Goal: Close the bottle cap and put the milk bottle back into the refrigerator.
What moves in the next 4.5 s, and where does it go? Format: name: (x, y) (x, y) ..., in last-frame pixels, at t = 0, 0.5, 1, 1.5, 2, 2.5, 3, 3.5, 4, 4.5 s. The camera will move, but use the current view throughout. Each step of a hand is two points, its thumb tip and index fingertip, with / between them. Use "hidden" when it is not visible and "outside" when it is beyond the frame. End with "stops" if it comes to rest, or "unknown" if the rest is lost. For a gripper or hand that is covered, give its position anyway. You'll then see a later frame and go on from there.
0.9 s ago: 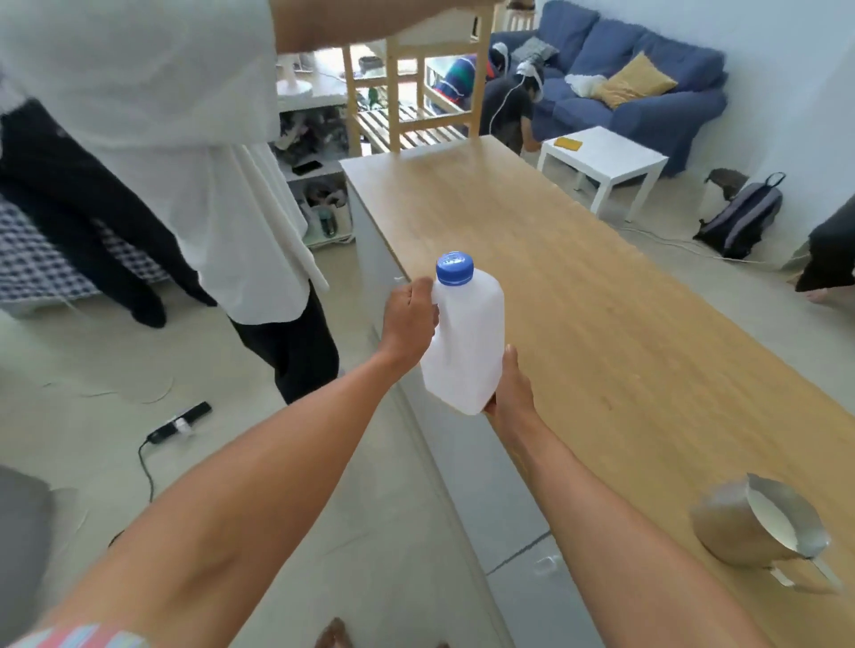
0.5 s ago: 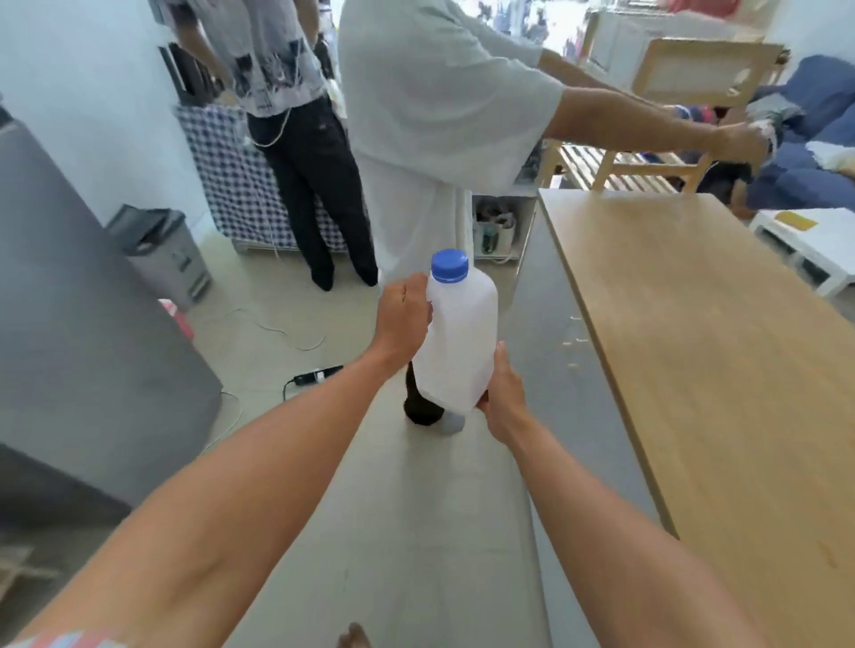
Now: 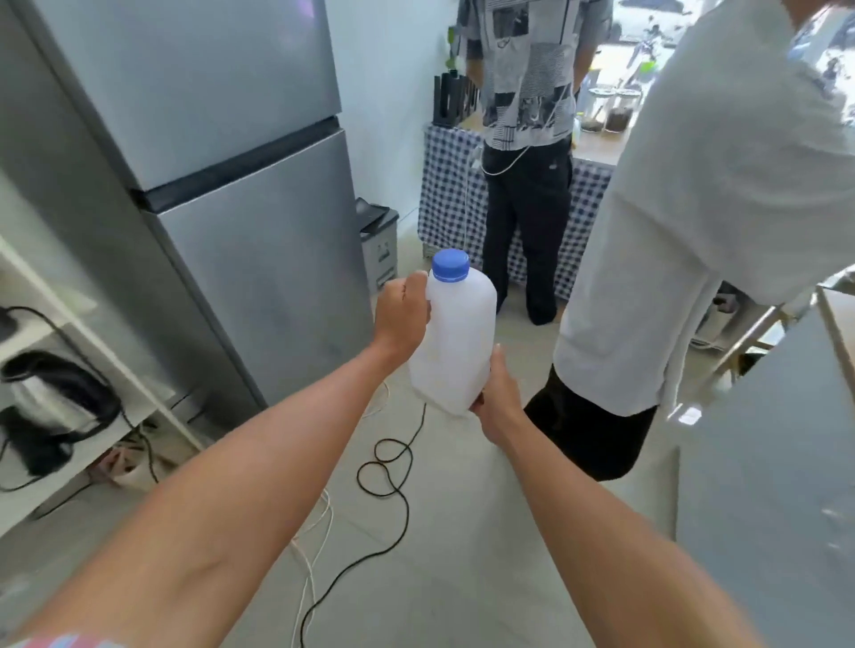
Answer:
white milk bottle with blue cap: (453, 334) (301, 292) (223, 273) (173, 271) (156, 281) (161, 286) (209, 284) (279, 289) (310, 284) (329, 298)
grey lower refrigerator door: (274, 267) (274, 267) (274, 267) (274, 267) (281, 263) (284, 269) (309, 264) (353, 269) (357, 254) (357, 251)
left hand: (423, 281)/(419, 305) (256, 248)/(253, 268) (167, 236)/(174, 248) (112, 248)/(121, 262) (92, 258)/(104, 271) (98, 261)/(111, 274) (163, 260)/(173, 280) (233, 266)/(252, 274) (271, 283)/(287, 282) (304, 294)/(312, 293)
right hand: (492, 346)/(466, 357) (341, 290)/(322, 313) (262, 276)/(245, 301) (176, 187)/(183, 211) (149, 173)/(160, 200) (191, 176)/(220, 209) (254, 191)/(284, 192) (344, 185)/(352, 165) (365, 177)/(371, 174) (362, 176)/(366, 160)

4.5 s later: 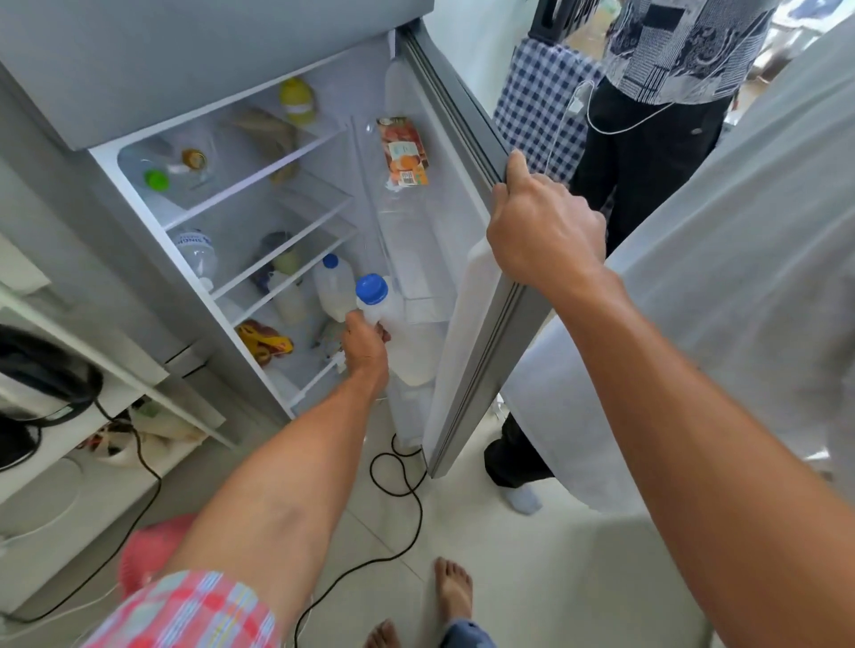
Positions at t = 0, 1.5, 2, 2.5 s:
grey lower refrigerator door: (448, 261) (376, 285) (354, 278) (344, 265)
left hand: (363, 318)/(376, 323) (267, 260)/(286, 274) (166, 238)/(189, 252) (143, 212)/(166, 255)
right hand: (515, 180)/(523, 143) (361, 231)/(367, 180) (248, 171)/(280, 154) (261, 180)/(249, 124)

